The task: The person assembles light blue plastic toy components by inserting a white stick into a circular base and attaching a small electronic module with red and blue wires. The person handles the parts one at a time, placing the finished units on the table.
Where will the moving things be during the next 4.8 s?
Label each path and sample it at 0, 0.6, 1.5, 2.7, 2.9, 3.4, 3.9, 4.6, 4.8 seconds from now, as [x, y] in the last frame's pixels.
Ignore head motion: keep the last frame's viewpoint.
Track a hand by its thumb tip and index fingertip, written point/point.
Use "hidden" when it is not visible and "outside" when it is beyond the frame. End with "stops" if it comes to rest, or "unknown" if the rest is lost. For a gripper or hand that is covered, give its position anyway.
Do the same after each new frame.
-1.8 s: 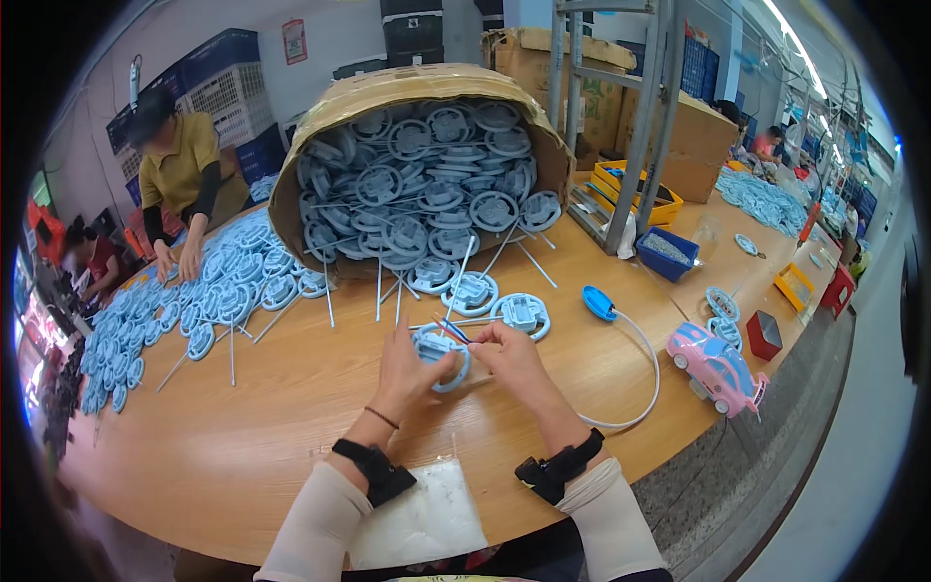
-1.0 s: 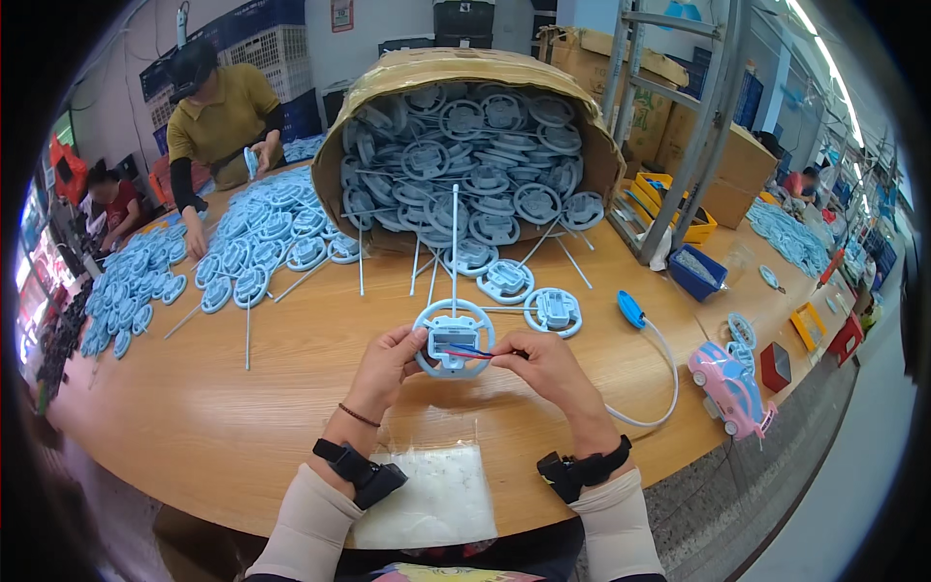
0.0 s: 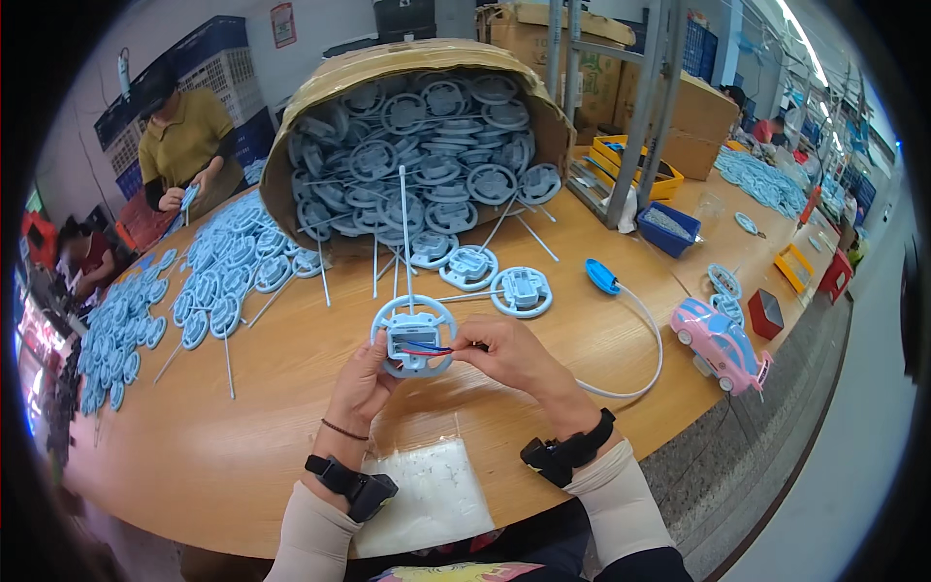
light blue toy steering wheel with antenna: [521, 291] [521, 291] [521, 291] [386, 337] [395, 345] [398, 351] [390, 355] [292, 344] hidden
white test cable with red and blue wires: [468, 348] [460, 349] [533, 264] [464, 341] [466, 351] [458, 355] [447, 361] [458, 342] [478, 322]
left hand: [378, 332]/[399, 327] [368, 335]/[395, 325] [487, 298]/[465, 266] [356, 344]/[372, 336] [360, 349]/[378, 339] [366, 350]/[383, 343] [351, 350]/[378, 344] [263, 345]/[279, 331] [250, 275]/[257, 267]
right hand: [457, 356]/[462, 351] [450, 356]/[455, 351] [529, 271]/[532, 262] [459, 346]/[462, 336] [457, 358]/[459, 350] [453, 361]/[455, 354] [440, 365]/[443, 358] [447, 350]/[449, 342] [464, 329]/[469, 321]

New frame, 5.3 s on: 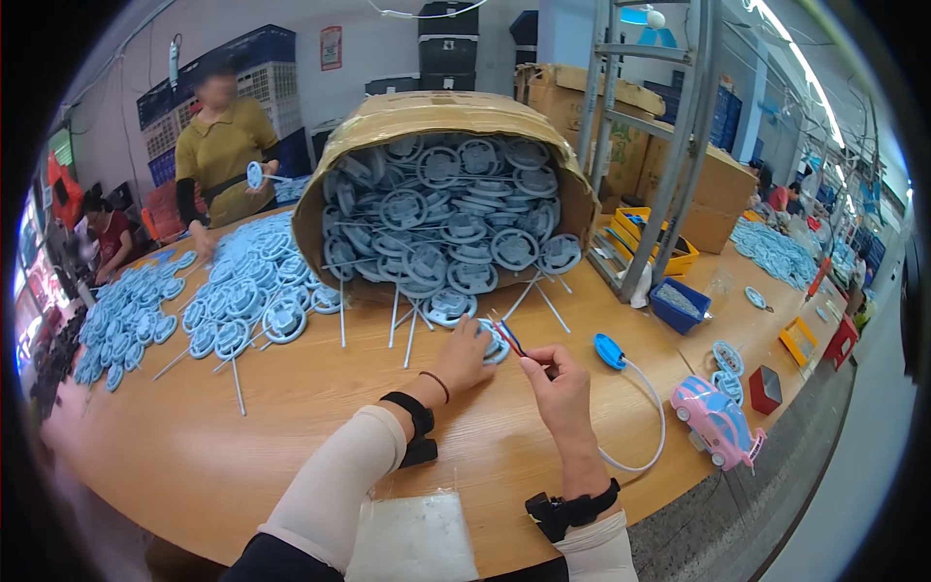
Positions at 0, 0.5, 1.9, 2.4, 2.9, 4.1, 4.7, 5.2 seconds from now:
light blue toy steering wheel with antenna: [489, 342] [456, 377] [408, 397] [393, 406] hidden hidden hidden hidden
light blue toy steering wheel with antenna: [449, 306] [449, 306] [449, 306] [449, 306] [449, 306] [418, 402] [422, 389] [411, 394]
white test cable with red and blue wires: [534, 361] [501, 369] [461, 410] [453, 416] [488, 393] [478, 395] [476, 408] [466, 415]
left hand: [491, 366]/[485, 338] [477, 415]/[471, 378] [374, 387]/[391, 387] [352, 385]/[377, 378] [359, 274]/[365, 280] [387, 387]/[400, 386] [387, 382]/[400, 378] [372, 380]/[403, 376]
right hand: [525, 359]/[530, 356] [499, 365]/[504, 362] [451, 418]/[454, 410] [444, 421]/[448, 413] [477, 398]/[485, 394] [465, 402]/[468, 393] [463, 412]/[464, 405] [453, 419]/[457, 414]

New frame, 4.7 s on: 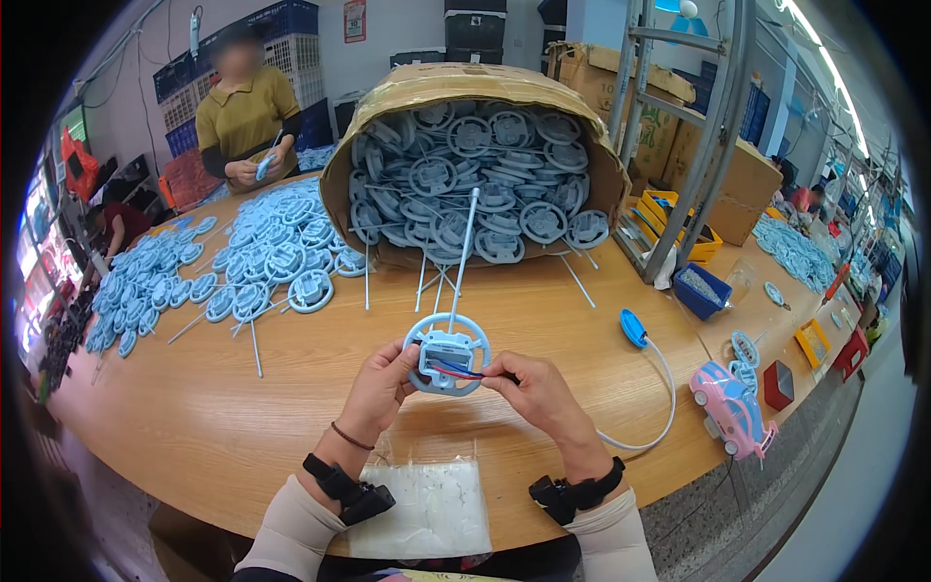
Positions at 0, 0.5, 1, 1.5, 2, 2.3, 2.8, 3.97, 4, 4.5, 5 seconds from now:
light blue toy steering wheel with antenna: [447, 355] [436, 360] [312, 349] [311, 294] [310, 302] stops
white test cable with red and blue wires: [500, 377] [495, 383] [486, 400] stops
heap of light blue toy steering wheels: [468, 179] [468, 179] [468, 179] [468, 179] [468, 179] [468, 179] [468, 179] [476, 268] [477, 269] [471, 233] [472, 221]
left hand: [411, 347]/[423, 343] [395, 344]/[426, 342] [283, 330]/[305, 332] [313, 314]/[292, 286] [323, 337]/[311, 302] [316, 335]/[311, 301] [310, 335]/[310, 302] [371, 221]/[372, 198] [375, 221]/[376, 198] [433, 234]/[421, 200] [367, 211]/[373, 195]
right hand: [487, 380]/[488, 373] [477, 387]/[480, 382] [471, 406]/[473, 395] [542, 292]/[542, 280] [504, 186]/[492, 175] [501, 188]/[494, 175] [519, 201]/[508, 186] [550, 197]/[556, 182] [550, 198]/[556, 183] [488, 224]/[502, 195] [583, 190]/[580, 173]

